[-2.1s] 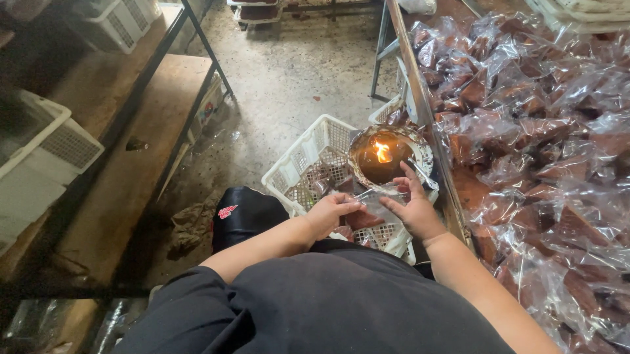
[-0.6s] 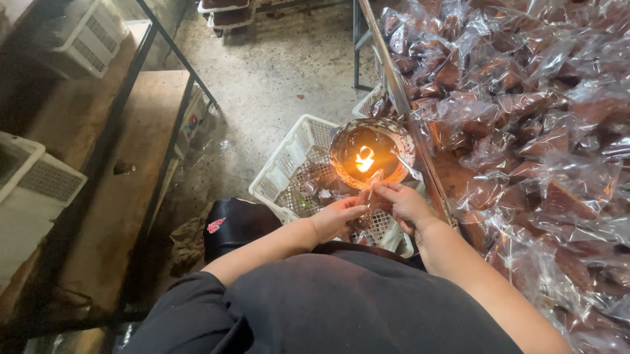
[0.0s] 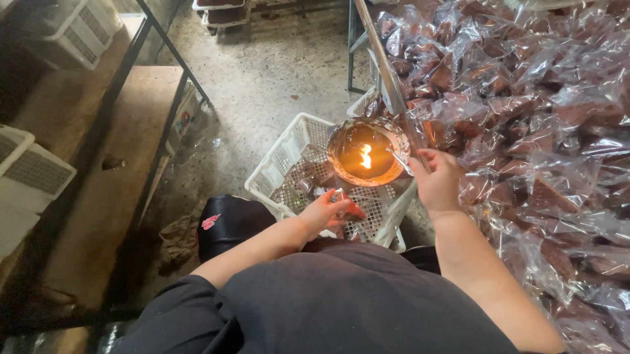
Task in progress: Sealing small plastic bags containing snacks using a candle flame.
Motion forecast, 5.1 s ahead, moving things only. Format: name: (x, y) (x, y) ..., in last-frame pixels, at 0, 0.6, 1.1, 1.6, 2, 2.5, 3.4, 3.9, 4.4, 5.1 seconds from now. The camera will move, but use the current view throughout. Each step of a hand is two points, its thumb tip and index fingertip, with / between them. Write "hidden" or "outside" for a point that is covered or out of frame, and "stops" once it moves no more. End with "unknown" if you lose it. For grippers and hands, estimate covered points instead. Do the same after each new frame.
clear bag with brown snack: hidden (465, 147) (352, 203) (357, 207) (360, 181) (367, 193) (354, 204) hidden hidden hidden
clear bag with brown snack: hidden hidden hidden hidden hidden (464, 186) (463, 183) (357, 207) (349, 193) (352, 208)
left hand: (349, 200)/(339, 192) (349, 203)/(347, 194) (351, 203)/(349, 189) (351, 200)/(346, 185) (366, 193)/(369, 192) (369, 207)/(369, 201) (346, 205)/(345, 198) (350, 209)/(350, 196) (344, 195)/(338, 184) (345, 196)/(343, 199)
right hand: (407, 164)/(417, 156) (454, 153)/(463, 143) (369, 190)/(387, 154) (369, 191)/(372, 198) (407, 159)/(406, 164) (377, 176)/(373, 177) (468, 173)/(464, 163) (375, 191)/(374, 175) (372, 182)/(379, 186) (371, 189)/(372, 168)

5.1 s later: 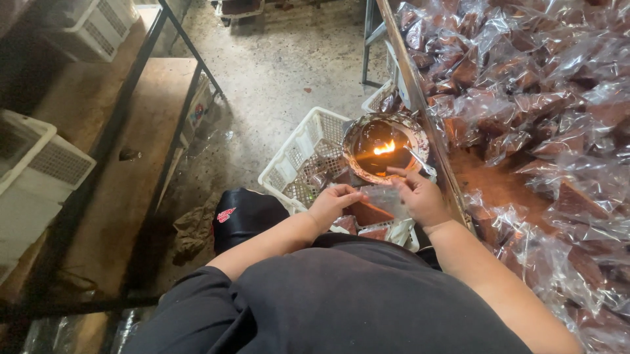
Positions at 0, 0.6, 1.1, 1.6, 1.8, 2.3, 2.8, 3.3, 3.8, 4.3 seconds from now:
clear bag with brown snack: (370, 207) (375, 202) (371, 186) (370, 202) (366, 210) (365, 199) hidden hidden hidden hidden
clear bag with brown snack: hidden hidden hidden (480, 218) (480, 218) (475, 211) (424, 166) (370, 200) (369, 205) (369, 205)
left hand: (362, 195)/(360, 197) (379, 218)/(374, 211) (378, 179)/(380, 194) (373, 207)/(368, 184) (370, 206)/(363, 189) (353, 199)/(352, 195) (367, 210)/(362, 181) (364, 203)/(363, 186) (360, 196)/(358, 192) (363, 197)/(360, 198)
right hand: (390, 188)/(391, 167) (404, 177)/(404, 187) (408, 173)/(405, 174) (376, 197)/(378, 202) (383, 197)/(389, 206) (475, 199)/(470, 200) (449, 167)/(446, 164) (382, 194)/(388, 191) (382, 193)/(375, 190) (385, 195)/(381, 187)

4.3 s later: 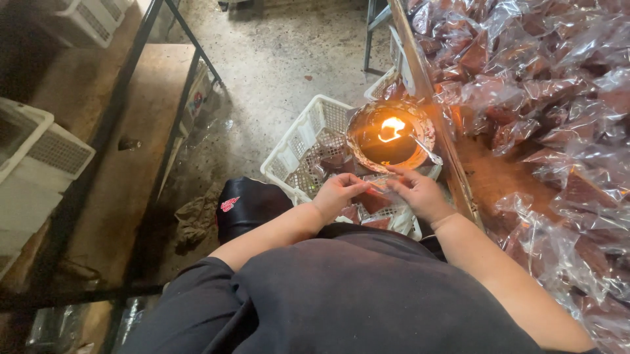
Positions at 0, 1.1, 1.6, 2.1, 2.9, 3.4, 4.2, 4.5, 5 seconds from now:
clear bag with brown snack: (375, 195) (389, 175) (378, 200) (370, 187) hidden hidden hidden hidden hidden
left hand: (369, 186)/(366, 187) (391, 187)/(394, 191) (377, 193)/(376, 187) (305, 181)/(300, 176) (303, 180)/(306, 177) (306, 182)/(309, 179) (304, 183)/(308, 180) (305, 185)/(308, 183) (316, 185)/(320, 185)
right hand: (391, 184)/(386, 176) (402, 168)/(397, 170) (387, 184)/(392, 196) (388, 194)/(388, 196) (583, 169)/(626, 153) (620, 177)/outside (556, 177)/(568, 170) (485, 234)/(514, 213) (461, 236)/(502, 221)

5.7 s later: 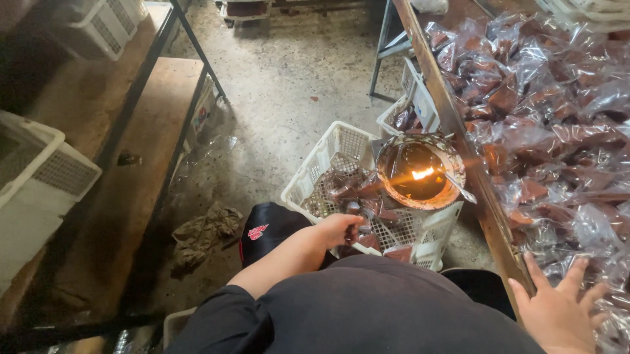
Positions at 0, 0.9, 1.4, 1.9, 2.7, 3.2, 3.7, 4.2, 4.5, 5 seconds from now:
white plastic lattice basket: (364, 197) (355, 183) (349, 179) (352, 184) (360, 194) stops
clear bag with brown snack: hidden hidden hidden hidden hidden hidden (595, 234) (561, 191) (450, 211) (420, 225)
left hand: (362, 219)/(367, 226) (366, 233)/(351, 222) (370, 221)/(355, 222) (366, 230)/(352, 220) (351, 234)/(343, 229) (346, 237)/(338, 232) (342, 236)/(336, 233) (389, 220)/(386, 224) (424, 214)/(426, 202) (401, 210)/(417, 207)

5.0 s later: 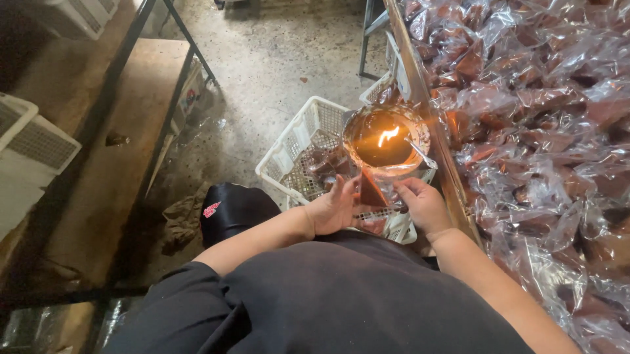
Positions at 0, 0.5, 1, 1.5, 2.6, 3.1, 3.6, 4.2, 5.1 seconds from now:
clear bag with brown snack: (374, 192) (374, 199) (381, 198) (371, 173) (362, 188) (362, 188) hidden hidden hidden
clear bag with brown snack: hidden hidden hidden (479, 158) (479, 158) (485, 152) (373, 189) (372, 198) (374, 200)
left hand: (353, 176)/(373, 175) (371, 205)/(370, 191) (380, 207)/(381, 186) (380, 168)/(383, 176) (360, 194)/(352, 184) (360, 198)/(360, 192) (365, 196)/(361, 181) (363, 184)/(362, 188) (362, 191)/(359, 181)
right hand: (394, 185)/(391, 189) (406, 182)/(402, 166) (388, 187)/(385, 187) (414, 173)/(413, 167) (446, 167)/(470, 150) (473, 164)/(493, 150) (412, 176)/(410, 178) (393, 192)/(392, 159) (393, 191)/(397, 204)

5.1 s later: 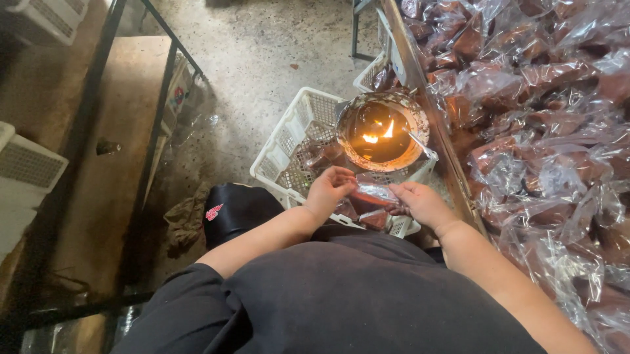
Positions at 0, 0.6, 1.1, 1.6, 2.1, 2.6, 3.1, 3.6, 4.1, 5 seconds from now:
clear bag with brown snack: (372, 198) (377, 200) (369, 164) (372, 191) hidden hidden hidden hidden hidden hidden
clear bag with brown snack: (491, 157) (491, 157) (491, 157) (491, 157) (491, 157) (500, 153) (367, 206) (366, 203) (374, 198) (366, 166)
left hand: (359, 189)/(356, 178) (384, 221)/(376, 211) (374, 172)/(377, 182) (368, 193)/(367, 183) (352, 196)/(342, 185) (353, 195)/(351, 189) (358, 194)/(355, 181) (367, 195)/(365, 192) (366, 194)/(365, 180) (373, 157)/(375, 183)
right hand: (392, 187)/(396, 200) (398, 180)/(394, 175) (415, 168)/(413, 161) (386, 189)/(386, 194) (469, 172)/(481, 146) (492, 151)/(496, 147) (403, 181)/(398, 163) (385, 192)/(390, 164) (390, 184)/(390, 193) (408, 167)/(403, 163)

